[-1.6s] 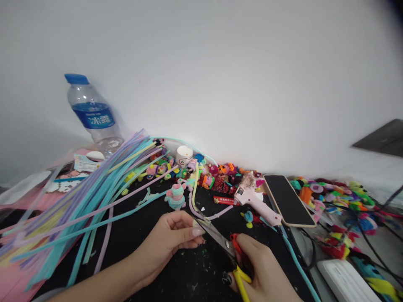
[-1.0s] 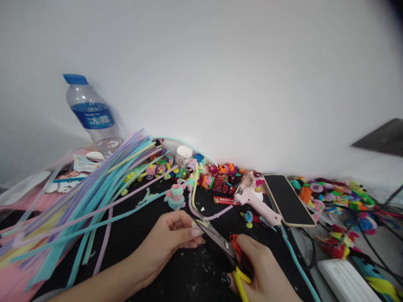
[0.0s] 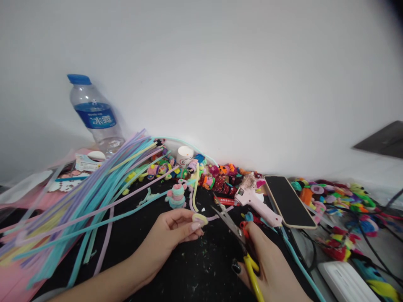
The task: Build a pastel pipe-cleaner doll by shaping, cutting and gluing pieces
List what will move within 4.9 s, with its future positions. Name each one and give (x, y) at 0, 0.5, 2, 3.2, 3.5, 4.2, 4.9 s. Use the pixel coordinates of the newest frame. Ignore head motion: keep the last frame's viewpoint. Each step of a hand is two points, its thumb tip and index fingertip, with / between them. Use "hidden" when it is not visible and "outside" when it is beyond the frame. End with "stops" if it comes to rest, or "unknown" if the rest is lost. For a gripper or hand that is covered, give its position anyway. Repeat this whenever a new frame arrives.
scissors with yellow and red handles: (243, 244) (234, 251) (236, 248) (234, 252) (234, 252) (238, 247) (234, 250)
left hand: (201, 224)/(202, 222) (203, 226)/(204, 228) (201, 223)/(197, 224) (199, 225)/(193, 230) (200, 226)/(193, 229) (201, 223)/(196, 227) (199, 226)/(196, 230)
right hand: (243, 263)/(241, 247) (240, 270)/(242, 262) (240, 269)/(237, 255) (239, 273)/(243, 265) (237, 271)/(245, 268) (238, 261)/(249, 260) (239, 269)/(241, 262)

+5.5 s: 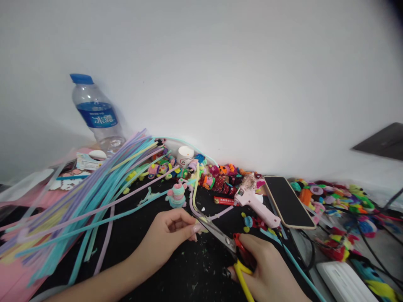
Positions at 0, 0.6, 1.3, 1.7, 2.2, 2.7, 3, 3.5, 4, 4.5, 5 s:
scissors with yellow and red handles: (233, 250) (234, 250) (235, 248) (232, 251) (240, 246) (232, 250) (232, 249) (232, 247) (232, 248) (232, 249) (235, 246)
right hand: (236, 266)/(244, 265) (235, 267)/(249, 266) (236, 265)/(242, 256) (232, 266)/(240, 261) (236, 265)/(242, 251) (235, 265)/(240, 257) (235, 266)/(242, 260) (240, 270)/(237, 250) (237, 270)/(235, 252) (234, 266)/(239, 258) (235, 262)/(246, 260)

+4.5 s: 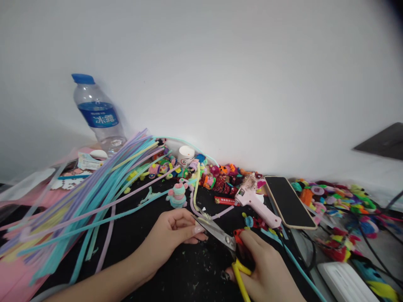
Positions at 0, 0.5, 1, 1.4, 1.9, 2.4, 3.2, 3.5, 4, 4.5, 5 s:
scissors with yellow and red handles: (232, 249) (235, 246) (236, 246) (232, 250) (232, 248) (233, 248) (242, 242) (235, 247) stops
right hand: (234, 266)/(239, 258) (236, 262)/(246, 260) (235, 263)/(241, 253) (234, 268)/(239, 261) (233, 265)/(239, 262) (234, 264)/(242, 262) (238, 259)/(242, 250) (237, 263)/(238, 251) (237, 265)/(241, 259) (236, 265)/(240, 261) (234, 263)/(244, 264)

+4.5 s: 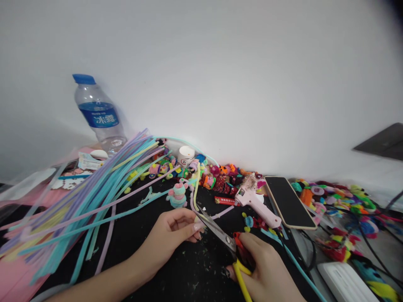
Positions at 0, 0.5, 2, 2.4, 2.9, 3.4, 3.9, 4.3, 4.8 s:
scissors with yellow and red handles: (233, 249) (234, 248) (233, 248) (246, 239) (235, 245) (233, 251) (234, 250) (246, 240) (235, 248)
left hand: (204, 226)/(202, 228) (203, 224)/(202, 227) (200, 222)/(201, 229) (199, 220)/(199, 228) (200, 220)/(198, 216) (202, 225)/(199, 223) (203, 225)/(200, 224) (201, 221)/(203, 218) (202, 225)/(201, 218)
right hand: (236, 264)/(240, 261) (234, 263)/(244, 264) (236, 262)/(241, 260) (238, 257)/(244, 250) (235, 265)/(239, 251) (234, 268)/(238, 263) (231, 265)/(243, 267) (240, 259)/(244, 244) (233, 266)/(239, 258)

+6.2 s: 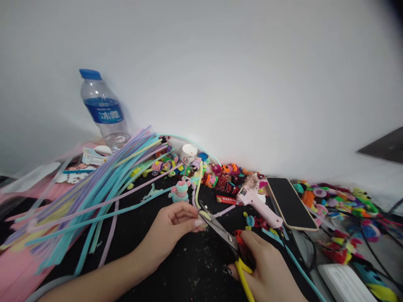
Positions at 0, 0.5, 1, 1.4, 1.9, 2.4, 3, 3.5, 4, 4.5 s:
scissors with yellow and red handles: (236, 247) (235, 248) (236, 248) (236, 247) (237, 246) (234, 248) (235, 248) (247, 241) (237, 249) (237, 250)
small pale yellow pipe-cleaner coil: (203, 219) (203, 220) (203, 221) (204, 220) (204, 224) (204, 222) (204, 220) (205, 223) (206, 230) (206, 229)
left hand: (203, 222)/(200, 217) (204, 222)/(199, 220) (205, 222)/(199, 222) (204, 222)/(199, 221) (205, 224)/(199, 224) (205, 222)/(199, 221) (204, 222)/(199, 222) (205, 223)/(201, 224) (207, 232)/(203, 231) (206, 231)/(202, 230)
right hand: (237, 264)/(239, 254) (233, 264)/(240, 259) (233, 264)/(245, 263) (233, 263)/(250, 266) (239, 264)/(240, 251) (234, 265)/(241, 260) (233, 264)/(241, 262) (242, 261)/(247, 249) (238, 267)/(244, 259) (237, 269)/(247, 264)

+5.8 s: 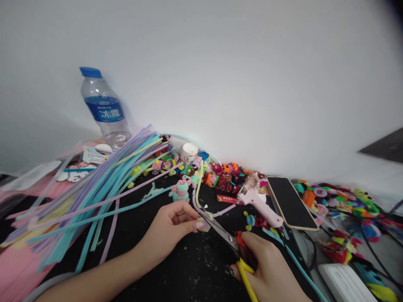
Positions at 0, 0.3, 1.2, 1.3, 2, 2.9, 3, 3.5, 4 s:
scissors with yellow and red handles: (236, 247) (236, 248) (239, 240) (239, 240) (234, 241) stops
left hand: (205, 224)/(198, 221) (205, 225)/(197, 225) (204, 223)/(205, 217) (202, 221)/(205, 216) (202, 217)/(200, 216) (203, 221)/(199, 221) stops
right hand: (236, 265)/(244, 261) (234, 263)/(244, 262) (237, 256)/(240, 241) (237, 254)/(241, 241) (236, 252)/(237, 234) (234, 249)/(236, 234) (235, 249)/(237, 235) (235, 247)/(239, 232) (236, 249)/(238, 237)

